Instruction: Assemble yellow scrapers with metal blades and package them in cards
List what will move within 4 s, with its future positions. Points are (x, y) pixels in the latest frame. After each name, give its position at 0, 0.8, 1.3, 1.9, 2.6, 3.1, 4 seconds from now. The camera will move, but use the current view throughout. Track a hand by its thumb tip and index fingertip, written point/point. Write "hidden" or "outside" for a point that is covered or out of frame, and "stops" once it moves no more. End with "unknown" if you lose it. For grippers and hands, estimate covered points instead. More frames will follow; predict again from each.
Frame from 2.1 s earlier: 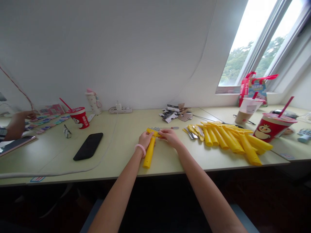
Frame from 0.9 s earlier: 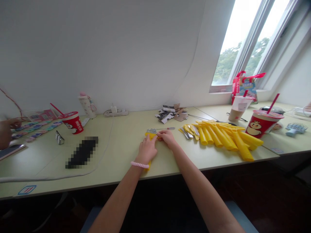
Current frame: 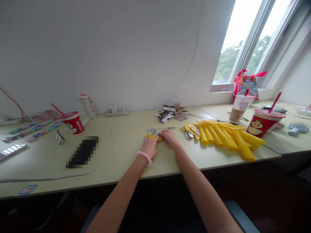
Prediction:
yellow plastic scraper: (149, 150) (147, 144) stops
left hand: (152, 148)/(158, 139) (154, 135)/(151, 128) (153, 136)/(151, 130) (153, 136)/(150, 130) (151, 135)/(147, 130) stops
right hand: (160, 133)/(159, 134) (159, 129)/(159, 130) (158, 132)/(158, 132) (159, 130)/(159, 131) (172, 129)/(169, 129) (169, 124)/(170, 126) (176, 120)/(174, 126)

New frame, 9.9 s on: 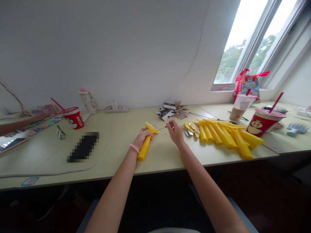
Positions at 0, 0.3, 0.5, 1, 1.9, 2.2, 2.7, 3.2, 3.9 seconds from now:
small thin screwdriver: (166, 126) (166, 127) (166, 127) (166, 127) (166, 127) (174, 121) (168, 127) (174, 132) (174, 132)
right hand: (168, 124)/(168, 126) (168, 124)/(168, 126) (168, 124)/(169, 126) (168, 124)/(169, 126) (167, 123)/(168, 127) (174, 121)/(173, 121) (168, 128)/(167, 128) (159, 129)/(159, 131) (163, 130)/(161, 132)

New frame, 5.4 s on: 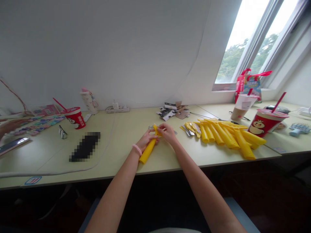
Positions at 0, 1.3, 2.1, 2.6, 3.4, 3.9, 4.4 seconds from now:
small thin screwdriver: (175, 132) (167, 123) stops
left hand: (158, 137)/(156, 130) (154, 134)/(151, 128) stops
right hand: (158, 128)/(158, 129) (172, 121)/(171, 123) (170, 121)/(169, 123) (171, 124)/(169, 124) (170, 123)/(170, 124) (170, 125)/(170, 124) (172, 123)/(171, 125)

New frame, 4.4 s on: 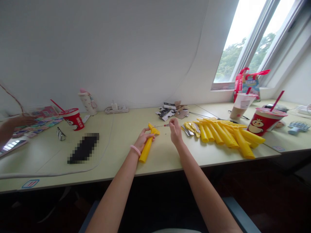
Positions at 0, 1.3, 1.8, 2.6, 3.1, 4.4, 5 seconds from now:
right hand: (171, 123)/(170, 125) (170, 122)/(170, 123) (169, 123)/(169, 123) (168, 124)/(168, 124) (167, 124)/(167, 125) (166, 124)/(166, 125) (174, 131)/(172, 130)

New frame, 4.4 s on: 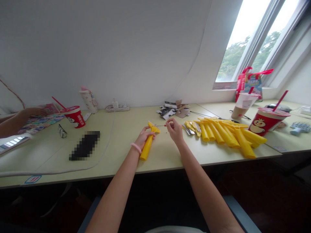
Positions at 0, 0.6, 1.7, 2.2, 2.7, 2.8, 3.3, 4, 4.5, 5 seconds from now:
yellow plastic scraper: (148, 142) (148, 142) (148, 141) (141, 134) (146, 132) (146, 133) (147, 131) (165, 140) (169, 144) (166, 137)
black and white packaging card: hidden hidden (168, 109) (162, 132) (155, 140) (156, 140) (154, 141) (157, 130) (158, 130) (152, 128)
left hand: (155, 134)/(151, 127) (153, 131)/(150, 126) (151, 129)/(149, 125) (137, 126)/(137, 121) (141, 125)/(139, 123) (142, 125)/(140, 123) (145, 126)/(138, 122) (150, 125)/(151, 120) (154, 127)/(155, 125) (150, 127)/(148, 123)
right hand: (167, 123)/(167, 124) (175, 130)/(173, 129) (170, 115)/(170, 112) (172, 129)/(170, 131) (164, 136)/(163, 138) (163, 136)/(162, 138) (163, 137)/(160, 139) (167, 128)/(165, 129) (167, 129)/(166, 128) (167, 140)/(161, 127)

